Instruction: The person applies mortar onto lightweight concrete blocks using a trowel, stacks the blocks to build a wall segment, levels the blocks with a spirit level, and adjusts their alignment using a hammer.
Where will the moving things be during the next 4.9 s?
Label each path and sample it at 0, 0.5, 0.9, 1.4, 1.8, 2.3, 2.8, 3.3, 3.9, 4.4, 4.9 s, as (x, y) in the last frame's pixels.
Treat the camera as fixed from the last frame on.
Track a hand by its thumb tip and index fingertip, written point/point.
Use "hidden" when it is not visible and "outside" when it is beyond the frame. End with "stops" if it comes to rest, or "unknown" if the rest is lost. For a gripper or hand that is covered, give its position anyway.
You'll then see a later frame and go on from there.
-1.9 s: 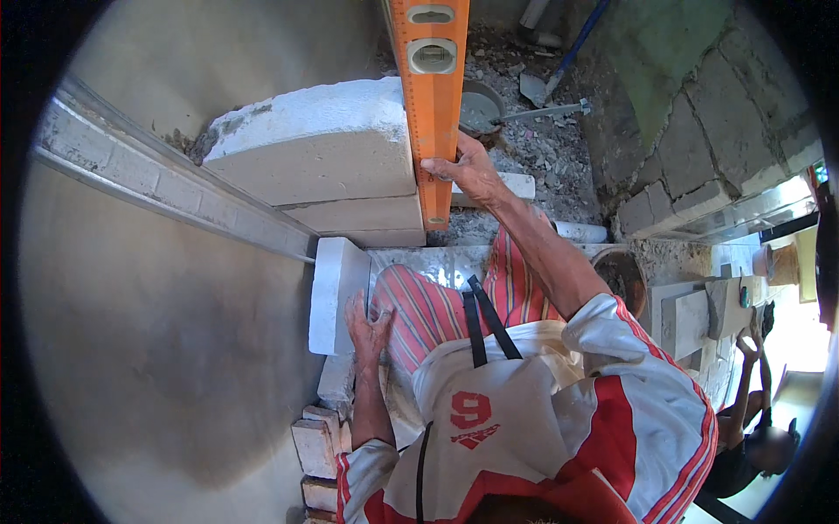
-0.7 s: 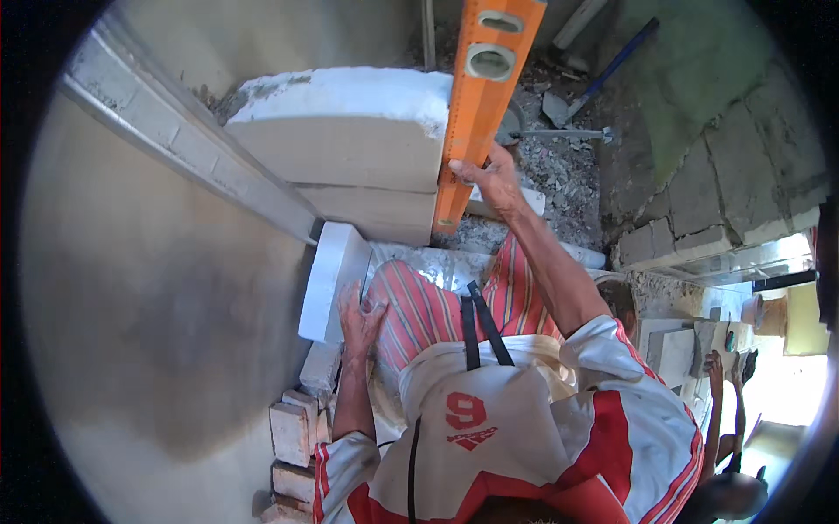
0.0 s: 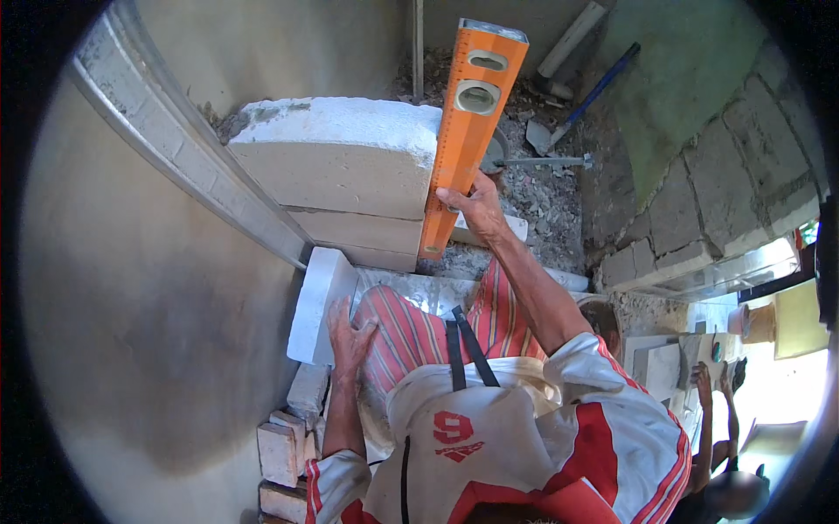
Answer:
orange spirit level: (460, 151) (592, 150) (694, 249) (713, 350) (692, 387) (645, 389) (637, 401) (654, 370) stops
claw hammer with wooden handle: hidden hidden hidden hidden (537, 396) (537, 396) (537, 396) (537, 396) hidden hidden (583, 346)
left hand: (375, 322)/(347, 297) (374, 234)/(317, 187) (413, 162)/(379, 101) (394, 164)/(371, 119) (388, 164)/(364, 120) (375, 161)/(354, 119) (387, 181)/(360, 116) (389, 185)/(366, 116) (393, 185)/(372, 119) (410, 189)/(386, 123) (408, 189)/(384, 122)
right hand: (442, 191)/(443, 169) (594, 129)/(600, 109) (734, 225)/(736, 214) (728, 339)/(730, 335) (692, 387)/(691, 389) (641, 389)/(639, 391) (637, 401)/(645, 405) (526, 411)/(533, 406) (505, 408)/(520, 402) (535, 430)/(542, 421) (573, 374)/(578, 368)

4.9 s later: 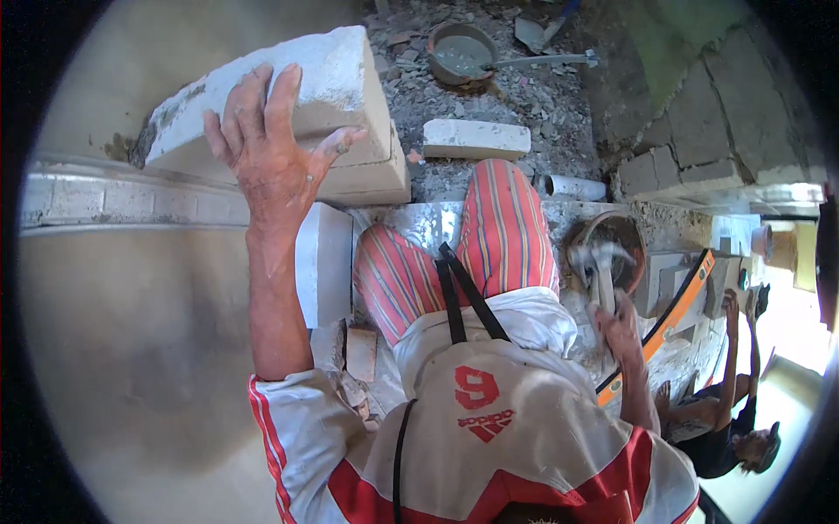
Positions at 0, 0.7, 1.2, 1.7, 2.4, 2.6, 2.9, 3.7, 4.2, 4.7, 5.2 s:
claw hammer with wooden handle: (604, 283) (475, 202) (457, 193) (437, 198) (438, 176) (451, 175) (474, 167) outside (176, 83) (165, 79) (603, 185)
left hand: (356, 134)/(293, 69) (360, 136)/(297, 69) (356, 135)/(296, 70) (353, 135)/(291, 71) (351, 135)/(293, 71) (349, 136)/(293, 72) (358, 133)/(300, 69) (354, 135)/(302, 72) (358, 138)/(311, 72) (360, 129)/(302, 67) (343, 141)/(273, 79)
right hand: (595, 309)/(600, 300) (452, 198)/(458, 206) (428, 204)/(436, 202) (412, 205)/(421, 201) (408, 192)/(418, 176) (420, 189)/(437, 170) (433, 180)/(451, 164) (397, 5)/outside (196, 112)/(193, 68) (195, 108)/(209, 62) (575, 194)/(590, 168)

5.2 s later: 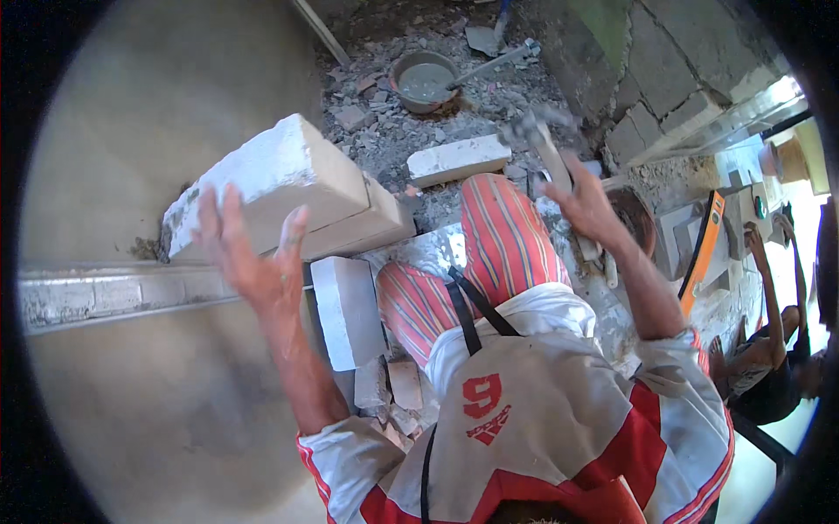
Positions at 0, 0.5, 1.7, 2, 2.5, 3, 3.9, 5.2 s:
claw hammer with wooden handle: (556, 170) hidden (557, 290) hidden hidden hidden hidden hidden
mortar trowel: (610, 265) (610, 265) (610, 265) (610, 265) (612, 251) (618, 238) (238, 73) (157, 166)
left hand: (306, 216)/(234, 188) outside (377, 297)/(359, 259) (366, 291)/(352, 276) (353, 321)/(327, 308) (341, 325)/(319, 316) (349, 178)/(286, 149) (337, 175)/(296, 148)
right hand: (539, 187)/(548, 156) (549, 282)/(549, 273) (559, 314)/(561, 313) (598, 252)/(609, 245) (607, 263)/(611, 253) (628, 258)/(633, 250) (343, 49)/(308, 25) (209, 115)/(191, 116)

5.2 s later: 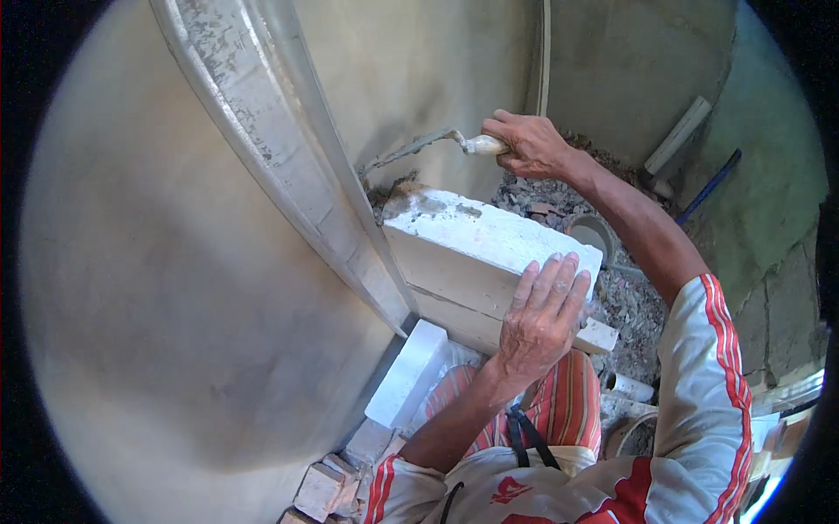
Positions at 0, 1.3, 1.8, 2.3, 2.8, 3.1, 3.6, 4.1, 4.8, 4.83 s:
mortar trowel: (439, 139) (636, 353) (666, 404) (649, 386) (664, 374) (661, 367) (629, 325) (601, 270) (581, 254) (578, 255)
left hand: (581, 311)/(584, 273) (552, 249)/(540, 219) (517, 234)/(503, 219) (543, 238)/(529, 220) (558, 246)/(541, 226) (557, 247)/(536, 222) (554, 260)/(535, 238) (566, 273)/(543, 241) (555, 293)/(522, 263) (552, 297)/(519, 268)
right hand: (504, 156)/(492, 139) (622, 383)/(625, 382) (648, 435)/(655, 432) (634, 408)/(638, 404) (642, 402)/(643, 401) (644, 397)/(648, 395) (621, 341)/(630, 331) (608, 287)/(612, 285) (579, 266)/(580, 265) (576, 267)/(577, 267)

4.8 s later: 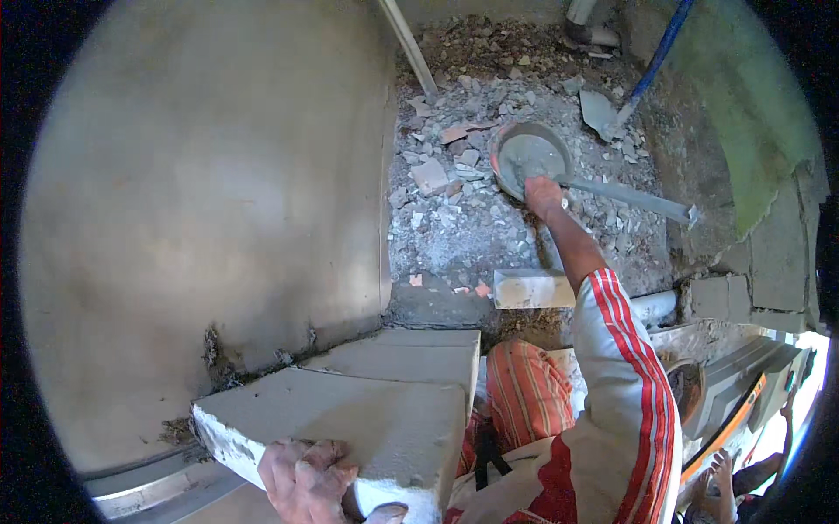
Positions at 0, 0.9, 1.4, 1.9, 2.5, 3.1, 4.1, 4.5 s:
mortar trowel: (527, 174) (544, 166) (560, 158) (460, 439) (337, 494) (205, 451) (223, 432) (254, 479)
left hand: (395, 496)/(341, 469) (400, 489)/(348, 458) outside/(316, 515) (394, 497)/(381, 491) (402, 477)/(388, 474) (396, 473)/(384, 470) (399, 470)/(389, 465) (401, 473)/(392, 467)
right hand: (531, 193)/(533, 190) (559, 188)/(560, 180) (614, 201)/(609, 179) outside/(635, 437) outside (277, 499)/(215, 483) (267, 476)/(217, 409) outside/(322, 491)

